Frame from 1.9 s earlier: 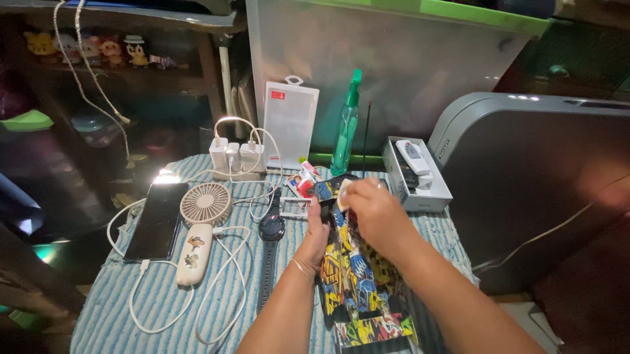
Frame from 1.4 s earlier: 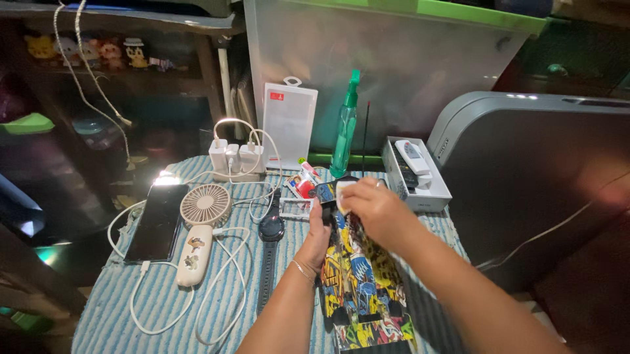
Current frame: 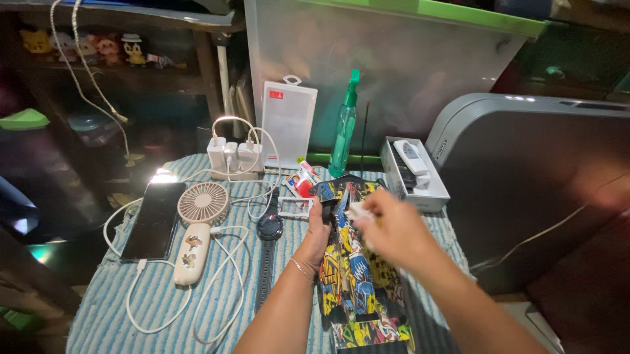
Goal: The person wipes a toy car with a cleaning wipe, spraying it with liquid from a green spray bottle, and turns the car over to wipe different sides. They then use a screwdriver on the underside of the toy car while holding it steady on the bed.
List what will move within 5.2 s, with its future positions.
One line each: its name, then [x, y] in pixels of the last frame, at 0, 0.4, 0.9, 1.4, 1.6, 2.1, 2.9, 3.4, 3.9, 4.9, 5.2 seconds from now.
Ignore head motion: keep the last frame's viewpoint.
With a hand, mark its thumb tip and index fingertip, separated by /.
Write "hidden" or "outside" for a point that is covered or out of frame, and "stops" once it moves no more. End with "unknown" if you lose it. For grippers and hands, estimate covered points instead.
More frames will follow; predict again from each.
white and yellow cleaning wipe: [358, 212] [356, 227] [349, 209] [343, 228] [347, 191] [345, 192] [363, 224] [357, 225] [342, 217] [338, 226] [348, 188]
right hand: [357, 222]/[367, 213] [360, 262]/[360, 238] [360, 223]/[356, 212] [354, 246]/[340, 233] [357, 213]/[344, 201] [355, 212]/[345, 200] [372, 246]/[361, 226] [361, 243]/[354, 229] [351, 244]/[338, 227] [349, 261]/[338, 248] [359, 202]/[348, 189]

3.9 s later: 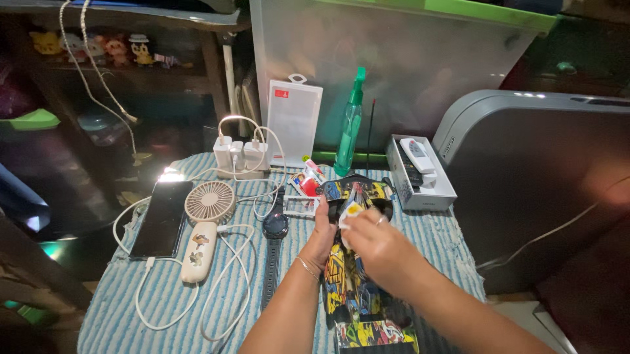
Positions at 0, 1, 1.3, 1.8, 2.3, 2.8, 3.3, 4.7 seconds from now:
white and yellow cleaning wipe: [350, 215] [346, 224] [357, 186] [365, 193] [375, 223] [378, 238] [352, 230] [363, 206]
left hand: [322, 196]/[360, 200] [321, 195]/[358, 198] [324, 196]/[358, 197] [324, 196]/[358, 196] [323, 196]/[356, 195] [322, 197]/[356, 196] [323, 198]/[354, 197] [321, 191]/[343, 181]
right hand: [359, 242]/[346, 225] [357, 259]/[346, 246] [367, 201]/[356, 187] [375, 201]/[363, 189] [383, 232]/[375, 219] [382, 252]/[377, 238] [356, 257]/[351, 249] [367, 229]/[359, 221]

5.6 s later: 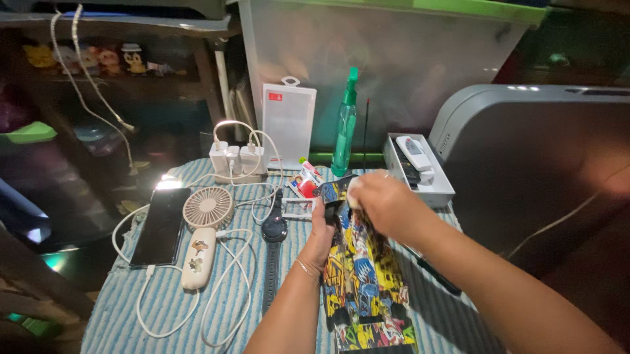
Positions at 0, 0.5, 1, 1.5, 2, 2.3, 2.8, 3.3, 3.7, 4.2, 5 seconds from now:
graffiti-patterned toy race car: [363, 265] [361, 266] [362, 266] [361, 264] [360, 265] [360, 267] [362, 264] [362, 263] [369, 258] [379, 259] [362, 258]
white and yellow cleaning wipe: [353, 192] [328, 189] [330, 182] [388, 163] [398, 161] [378, 179] [384, 222] [378, 221] [398, 240] [409, 234] [362, 220]
left hand: [317, 198]/[342, 189] [317, 199]/[342, 187] [318, 198]/[338, 182] [318, 197]/[336, 183] [317, 197]/[335, 184] [317, 197]/[343, 185] [320, 197]/[348, 191] [318, 196]/[353, 195] [322, 196]/[358, 201] [347, 211]/[365, 202] [346, 207]/[365, 207]
right hand: [362, 199]/[352, 190] [340, 197]/[328, 191] [336, 189]/[327, 190] [389, 171]/[387, 171] [410, 178]/[399, 176] [389, 189]/[378, 187] [386, 247]/[374, 231] [380, 245]/[373, 227] [401, 245]/[398, 233] [410, 235]/[410, 226] [377, 234]/[366, 226]

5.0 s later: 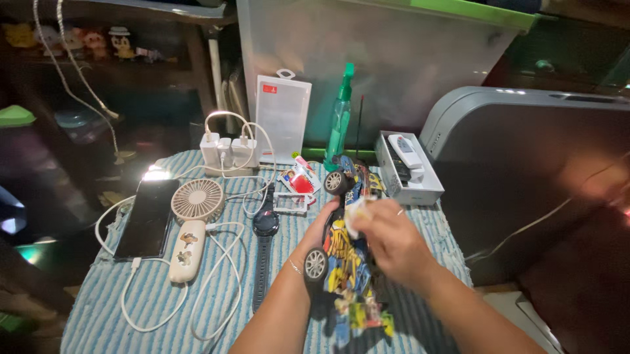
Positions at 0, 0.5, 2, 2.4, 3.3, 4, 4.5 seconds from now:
graffiti-patterned toy race car: [351, 254] [349, 253] [349, 253] [351, 253] [346, 250] [346, 241] [345, 247]
white and yellow cleaning wipe: [355, 214] [352, 216] [369, 173] [366, 174] [351, 206] [368, 219] [358, 226]
left hand: [337, 203]/[356, 203] [335, 202]/[354, 198] [335, 202]/[361, 207] [334, 202]/[358, 207] [331, 202]/[353, 201] [325, 198]/[348, 203] [324, 203]/[349, 205]
right hand: [370, 229]/[359, 221] [363, 226]/[353, 222] [380, 188]/[369, 175] [376, 188]/[364, 177] [364, 221]/[349, 210] [370, 232]/[364, 221] [369, 248]/[358, 238]

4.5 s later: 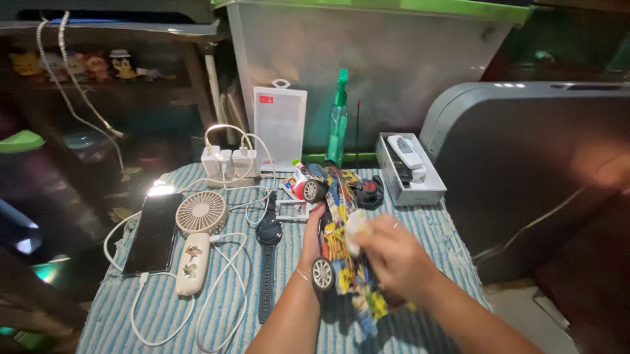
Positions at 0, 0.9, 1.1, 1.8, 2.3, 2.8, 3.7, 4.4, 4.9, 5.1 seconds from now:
graffiti-patterned toy race car: [348, 250] [353, 255] [349, 257] [351, 254] [349, 256] [345, 241] stops
white and yellow cleaning wipe: [355, 229] [357, 184] [352, 225] [392, 232] [358, 187] [387, 239] [379, 249] [347, 218] [337, 171] [336, 185]
left hand: [323, 207]/[349, 208] [336, 239]/[343, 207] [338, 236]/[339, 210] [338, 234]/[347, 203] [346, 235]/[347, 221] [340, 222]/[340, 208] [332, 209]/[336, 199] stops
right hand: [368, 251]/[356, 241] [367, 197]/[355, 190] [361, 234]/[346, 226] [397, 248]/[388, 235] [365, 200]/[358, 195] [392, 255]/[383, 245] [386, 267]/[375, 259] [356, 238]/[344, 229] [343, 182]/[336, 172] [345, 197]/[337, 190]

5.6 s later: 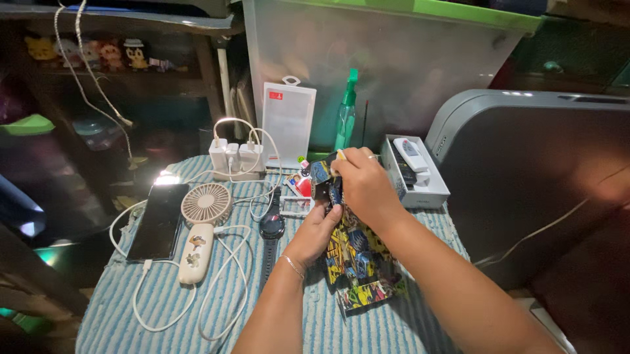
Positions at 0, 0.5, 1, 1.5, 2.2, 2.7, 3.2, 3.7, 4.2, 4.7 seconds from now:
white and yellow cleaning wipe: [339, 161] [351, 182] [368, 246] [348, 209] [350, 204] [343, 162] [358, 197] [377, 223] [387, 215] [364, 214]
right hand: [347, 176]/[338, 168] [353, 196]/[349, 187] [369, 269]/[355, 254] [362, 227]/[348, 213] [359, 219]/[349, 207] [351, 178]/[343, 168] [367, 209]/[357, 198] [384, 236]/[377, 228] [408, 201]/[398, 201] [360, 237]/[372, 215]

